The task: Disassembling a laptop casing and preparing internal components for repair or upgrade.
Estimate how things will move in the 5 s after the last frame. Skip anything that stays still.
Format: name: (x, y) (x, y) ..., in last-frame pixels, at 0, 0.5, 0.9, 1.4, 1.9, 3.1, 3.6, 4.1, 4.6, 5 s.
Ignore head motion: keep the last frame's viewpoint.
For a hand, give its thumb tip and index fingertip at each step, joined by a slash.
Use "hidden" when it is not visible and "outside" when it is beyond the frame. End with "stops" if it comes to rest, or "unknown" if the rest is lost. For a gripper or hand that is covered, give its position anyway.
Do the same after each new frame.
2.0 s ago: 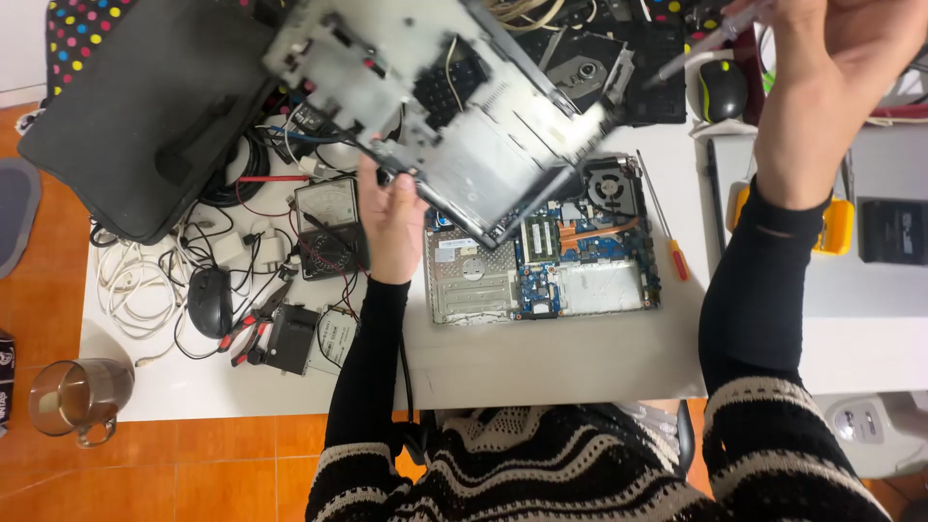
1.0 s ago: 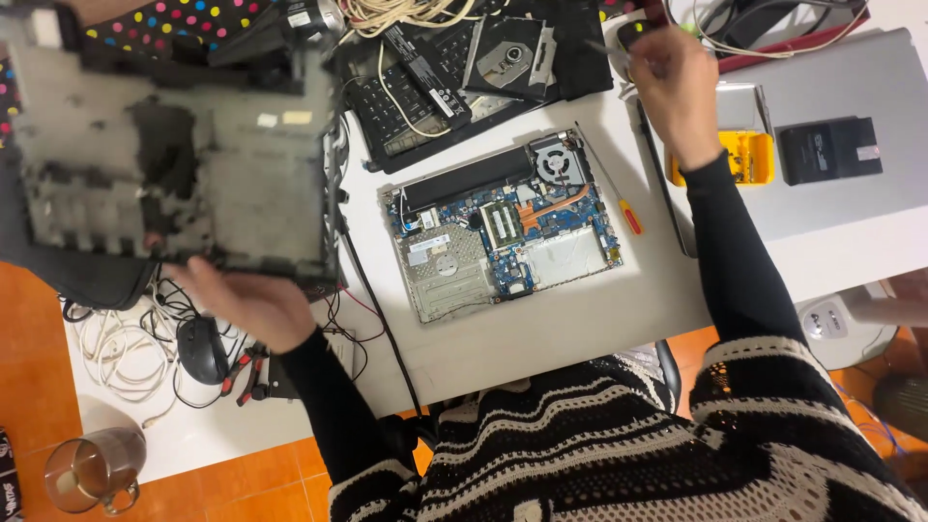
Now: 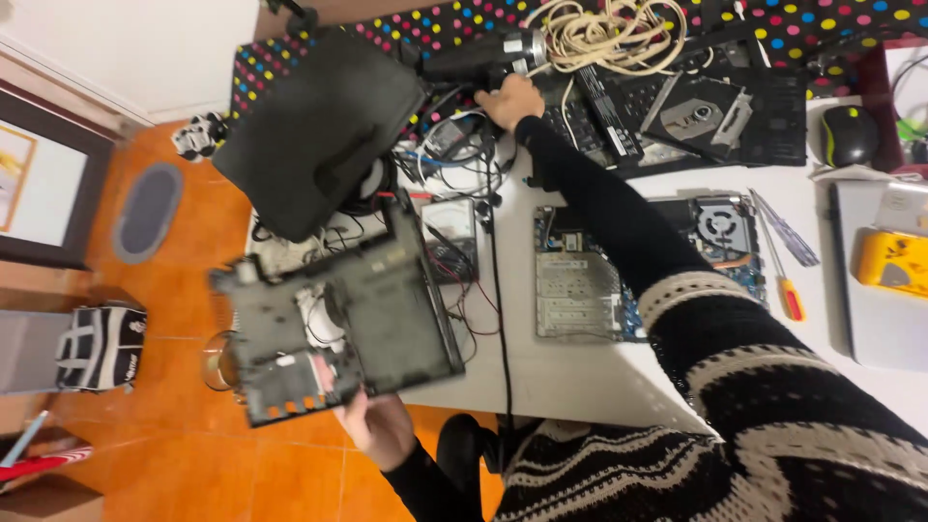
black laptop bottom cover: (336, 322) (302, 336) (291, 280) (360, 158) (427, 171) (498, 195) (505, 200) (461, 191) (441, 172) (422, 166)
black hair dryer: (486, 61) (475, 13) (679, 85) (633, 182) (751, 98) (723, 121) (741, 131) (666, 143) (543, 211) (539, 217)
left hand: (361, 396)/(317, 358) (347, 401)/(296, 361) (342, 339)/(294, 316) (423, 237)/(392, 218) (491, 244)/(463, 226) (560, 264)/(559, 251) (572, 261)/(564, 240) (537, 248)/(535, 238) (522, 246)/(518, 235) (501, 243)/(496, 234)
right hand: (475, 96)/(509, 89) (492, 45)/(519, 23) (654, 189)/(698, 130) (663, 238)/(696, 207) (732, 176)/(769, 139) (693, 193)/(726, 166) (672, 207)/(685, 202) (639, 225)/(655, 199) (559, 273)/(565, 248) (563, 290)/(563, 258)

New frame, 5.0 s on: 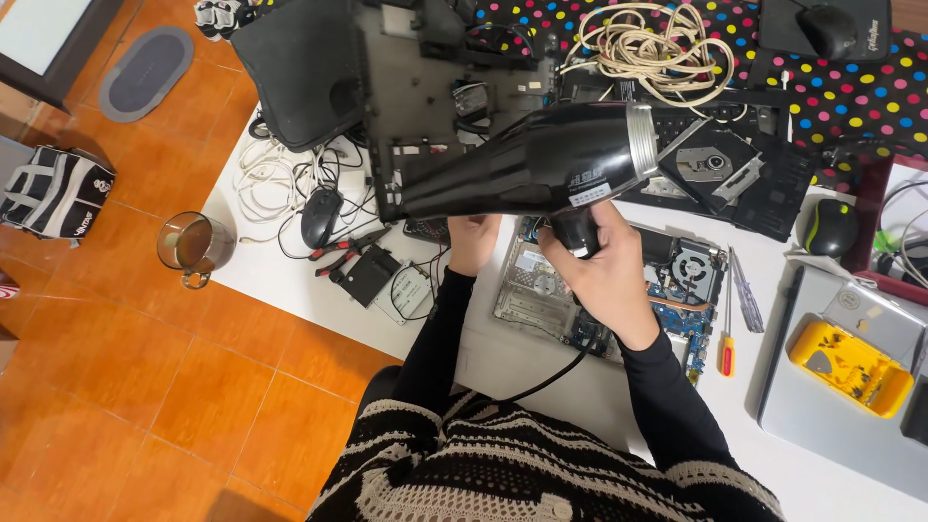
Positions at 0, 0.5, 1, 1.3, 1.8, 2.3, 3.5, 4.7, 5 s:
black laptop bottom cover: (452, 104) (458, 109) (439, 117) (467, 120) (480, 162) (463, 154) (445, 147) (480, 169) (495, 186)
black hair dryer: (544, 162) (556, 157) (530, 184) (573, 163) (620, 132) (626, 137) (630, 125) (704, 128) (721, 140)
left hand: (499, 202)/(498, 192) (505, 204)/(504, 192) (500, 215)/(494, 195) (512, 214)/(510, 203) (529, 224)/(526, 206) (524, 223)/(521, 205) (513, 218)/(499, 193) (539, 237)/(537, 219) (546, 249)/(545, 233)
right hand: (541, 236)/(551, 208) (550, 230)/(562, 211) (538, 253)/(551, 207) (561, 233)/(572, 213) (593, 205)/(609, 191) (602, 214)/(615, 189) (616, 200)/(637, 177) (651, 200)/(671, 187) (653, 207)/(670, 194)

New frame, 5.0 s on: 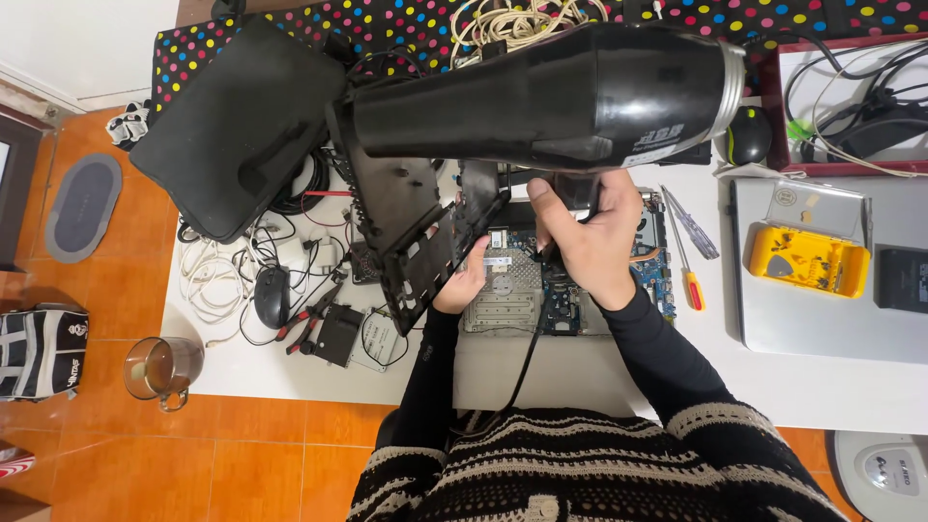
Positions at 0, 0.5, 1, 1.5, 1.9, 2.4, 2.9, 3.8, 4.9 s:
black laptop bottom cover: (418, 203) (371, 202) (354, 198) (341, 183) (336, 177) (350, 171) (350, 166) (361, 171) (380, 171)
black hair dryer: (573, 104) (525, 108) (553, 78) (553, 70) (577, 67) (619, 91) (610, 169) (560, 220) (628, 122)
left hand: (487, 245)/(482, 230) (465, 234)/(455, 220) (454, 233)/(437, 217) (446, 232)/(438, 223) (440, 231)/(424, 217) (444, 225)/(420, 205) (451, 225)/(436, 206) (431, 256)/(449, 237) (470, 234)/(459, 221)
right hand: (537, 188)/(550, 169) (523, 184)/(538, 157) (548, 156)/(566, 132) (559, 148)/(581, 116) (571, 143)/(593, 117) (609, 159)/(630, 127) (617, 224)/(631, 204) (558, 282)/(564, 266) (603, 188)/(618, 171)

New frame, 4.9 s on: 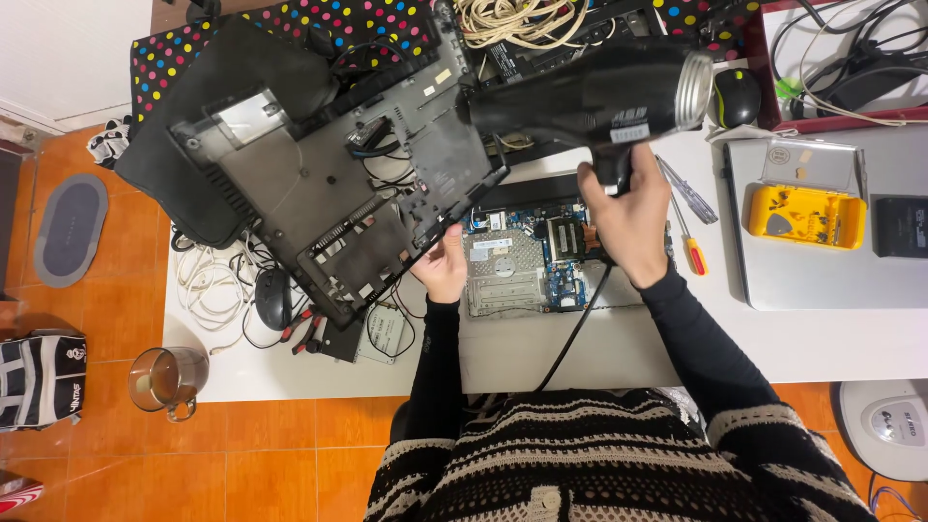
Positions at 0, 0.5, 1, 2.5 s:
black laptop bottom cover: (355, 171) (362, 169) (368, 170) (223, 366)
black hair dryer: (602, 99) (628, 19) (626, 19) (386, 18)
left hand: (455, 227)/(442, 215) (462, 231)/(449, 219) (466, 233)/(455, 219) (324, 373)/(321, 359)
right hand: (583, 170)/(597, 151) (600, 92)/(621, 68) (605, 88)/(623, 59) (393, 43)/(401, 40)

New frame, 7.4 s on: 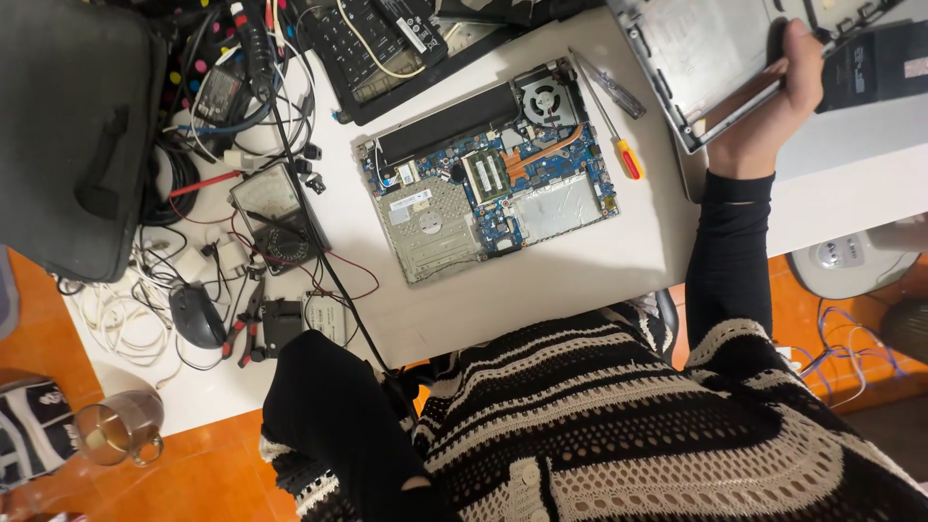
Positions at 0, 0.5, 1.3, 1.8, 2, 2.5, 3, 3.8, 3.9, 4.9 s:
black laptop bottom cover: (740, 43) (782, 58) (750, 63) (587, 81) (545, 140) (514, 169) (438, 174) (335, 188) (383, 177) (494, 198)
right hand: (799, 41)/(782, 40) (834, 94)/(813, 79) (824, 114)/(808, 123) (705, 148)/(714, 123) (678, 169)/(683, 137) (636, 183)/(636, 140) (574, 180)/(562, 158) (428, 354)/(389, 210) (430, 339)/(405, 205) (607, 250)/(639, 246)

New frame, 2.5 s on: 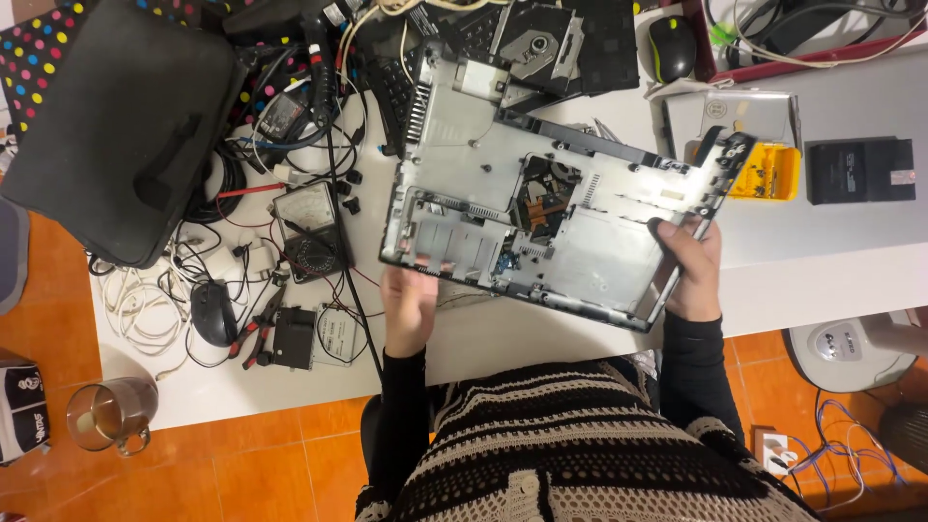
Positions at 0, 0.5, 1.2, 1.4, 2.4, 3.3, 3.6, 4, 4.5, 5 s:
black laptop bottom cover: (555, 203) (488, 196) (404, 189) (448, 186) (530, 227) (528, 256) (519, 210) stops
left hand: (417, 276)/(413, 248) (467, 281)/(449, 232) (456, 240)/(426, 224) (467, 259)/(455, 213) (389, 255)/(396, 225) (428, 290)/(416, 266) (422, 240)/(408, 216) (429, 231)/(404, 212) (433, 230)/(403, 208) (436, 192)/(415, 163)
right hand: (663, 230)/(667, 194) (608, 221)/(598, 202) (478, 334)/(461, 208) (476, 325)/(470, 208) (625, 294)/(655, 294) (623, 278)/(648, 213) (603, 225)/(636, 171) (590, 209)/(616, 159) stops

